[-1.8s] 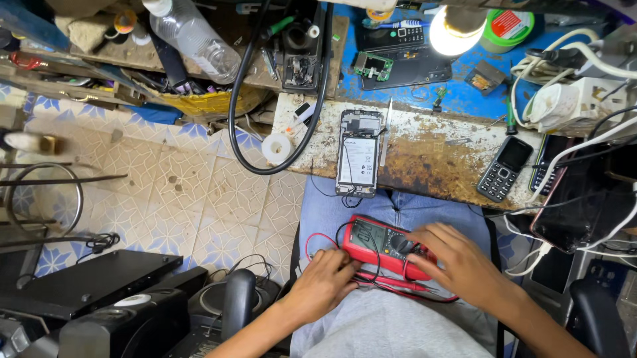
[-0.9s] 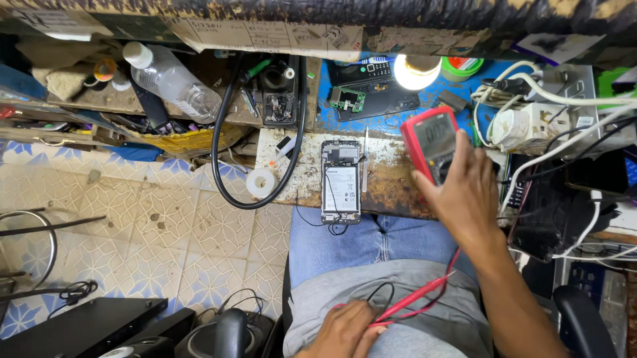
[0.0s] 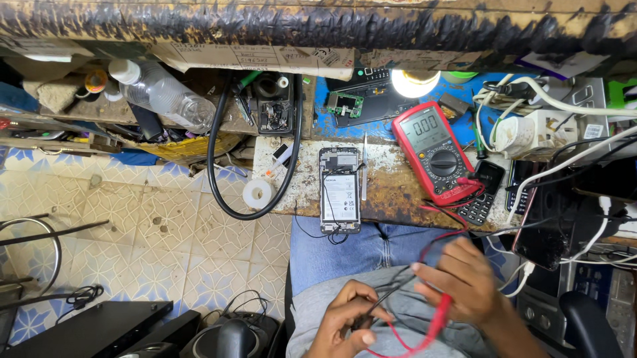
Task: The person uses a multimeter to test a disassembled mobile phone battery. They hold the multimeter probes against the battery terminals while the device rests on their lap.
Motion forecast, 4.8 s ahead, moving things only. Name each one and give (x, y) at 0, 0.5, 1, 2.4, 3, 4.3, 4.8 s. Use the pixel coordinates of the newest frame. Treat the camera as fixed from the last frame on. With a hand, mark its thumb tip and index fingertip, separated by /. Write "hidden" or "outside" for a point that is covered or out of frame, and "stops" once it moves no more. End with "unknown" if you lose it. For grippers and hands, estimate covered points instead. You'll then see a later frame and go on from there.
red digital multimeter: (436, 152) (436, 152) (432, 150) (438, 207) (370, 253) (331, 237) (333, 247)
red test probe: (440, 313) (463, 208) (442, 165) (472, 234) (414, 274) (438, 252) (432, 257)
black test probe: (383, 296) (315, 336) (347, 328) (368, 246) (298, 265) (291, 249) (299, 259)
disassembled smartphone with white battery: (339, 190) (339, 190) (339, 190) (339, 190) (339, 190) (404, 205) (389, 216)
left hand: (371, 337)/(391, 318) (294, 324)/(327, 296) (356, 330)/(374, 343) (379, 235)/(382, 213) (310, 256)/(316, 244) (308, 236)/(302, 215) (310, 241)/(307, 226)
right hand: (415, 286)/(414, 267) (446, 200)/(445, 162) (411, 180)/(446, 138) (422, 241)/(463, 194) (370, 297)/(386, 234) (417, 257)/(427, 229) (402, 268)/(418, 238)

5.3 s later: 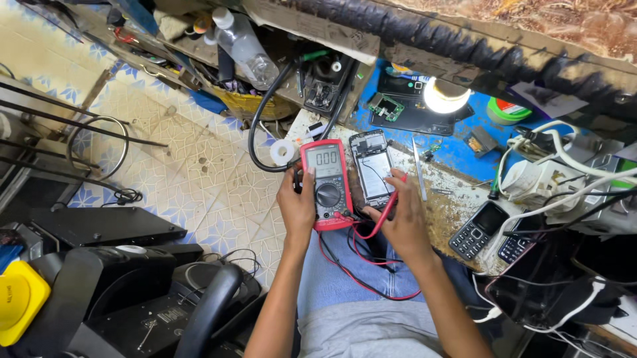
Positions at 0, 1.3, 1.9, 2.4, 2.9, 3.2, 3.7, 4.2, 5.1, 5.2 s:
red test probe: (389, 206) (418, 209) (416, 218) (412, 214) (397, 192) (396, 186) stops
black test probe: (298, 182) (299, 168) (277, 176) (269, 202) (352, 196) stops
left hand: (312, 169)/(306, 163) (308, 158)/(299, 154) (280, 174)/(285, 160) (261, 201)/(267, 183) (355, 192)/(357, 184) (357, 189)/(361, 180) (358, 187)/(360, 179) (358, 189)/(361, 180) (351, 191)/(359, 180) (351, 191)/(359, 180)
right hand: (363, 210)/(385, 180) (410, 199)/(426, 185) (412, 199)/(422, 186) (406, 194)/(414, 189) (384, 180)/(389, 173) (388, 178)/(392, 169) (388, 177)/(390, 171) stops

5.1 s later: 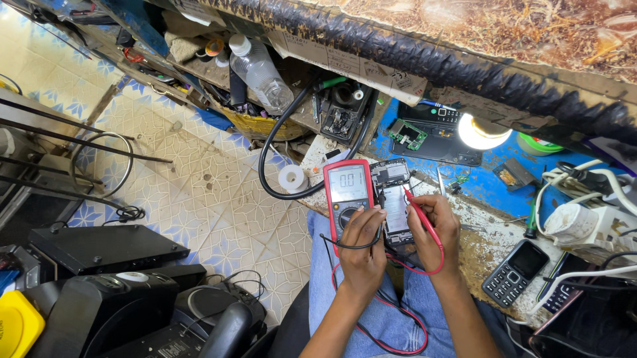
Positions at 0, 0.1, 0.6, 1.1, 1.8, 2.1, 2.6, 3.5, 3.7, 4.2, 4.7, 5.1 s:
red test probe: (421, 215) (421, 215) (421, 215) (420, 214) (420, 216) (419, 216) (440, 273) outside stops
black test probe: (379, 229) (379, 229) (379, 228) (379, 228) (378, 227) (379, 225) (387, 262) hidden hidden hidden hidden hidden
disassembled smartphone with white battery: (395, 202) (395, 202) (395, 202) (395, 202) (395, 202) (395, 202) (395, 202) (397, 203) (394, 194) (395, 198) (413, 206) (411, 210)
left hand: (375, 224)/(385, 213) (375, 224)/(385, 214) (374, 225)/(384, 213) (372, 225)/(382, 214) (374, 225)/(384, 213) (374, 226)/(383, 214) (390, 267)/(391, 255) (383, 261)/(381, 260) (395, 231)/(382, 212) (379, 226)/(350, 192) (363, 224)/(365, 190) (363, 218)/(363, 192)
right hand: (410, 208)/(412, 203) (411, 208)/(413, 202) (409, 208)/(412, 202) (409, 208)/(412, 202) (409, 208)/(412, 202) (410, 208)/(412, 203) (423, 263)/(435, 248) (415, 230)/(427, 222) (398, 216)/(411, 198) (412, 230)/(389, 214) (426, 240)/(415, 218) (417, 246)/(413, 220)

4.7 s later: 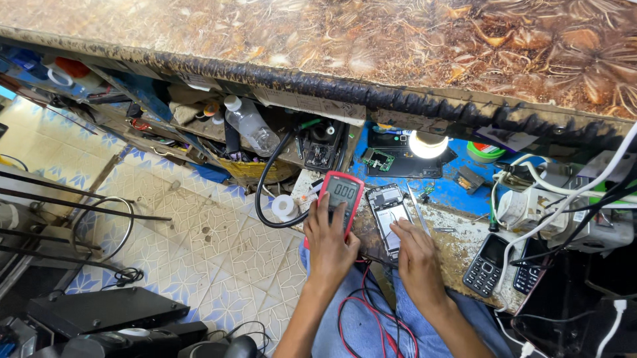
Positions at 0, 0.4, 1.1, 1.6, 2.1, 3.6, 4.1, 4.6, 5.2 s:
disassembled smartphone with white battery: (391, 219) (390, 223) (386, 224) (387, 225) (387, 225) (392, 229) stops
left hand: (348, 236)/(345, 205) (346, 229)/(342, 206) (368, 242)/(365, 234) (379, 257)/(367, 242) (368, 250)/(369, 248) (380, 228)/(380, 243) (378, 230)/(378, 242) (378, 225)/(378, 235) (377, 223)/(378, 234)
right hand: (403, 242)/(391, 224) (397, 250)/(390, 226) (402, 249)/(392, 229) (404, 248)/(391, 232) (405, 247)/(394, 235) (406, 212)/(406, 211) (407, 217)/(402, 213) (407, 215)/(403, 208) (408, 217)/(406, 213)

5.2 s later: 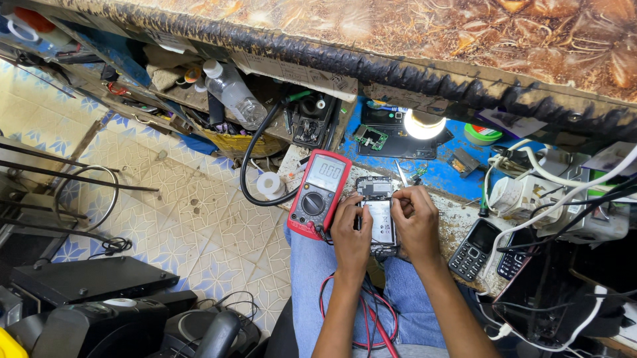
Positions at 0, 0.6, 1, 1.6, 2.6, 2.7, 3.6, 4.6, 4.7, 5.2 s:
left hand: (364, 206)/(364, 217) (365, 207)/(364, 218) (366, 207)/(365, 219) (365, 207)/(365, 219) (369, 207)/(371, 206) (370, 208)/(370, 204) (367, 207)/(370, 211) (368, 207)/(368, 219) stops

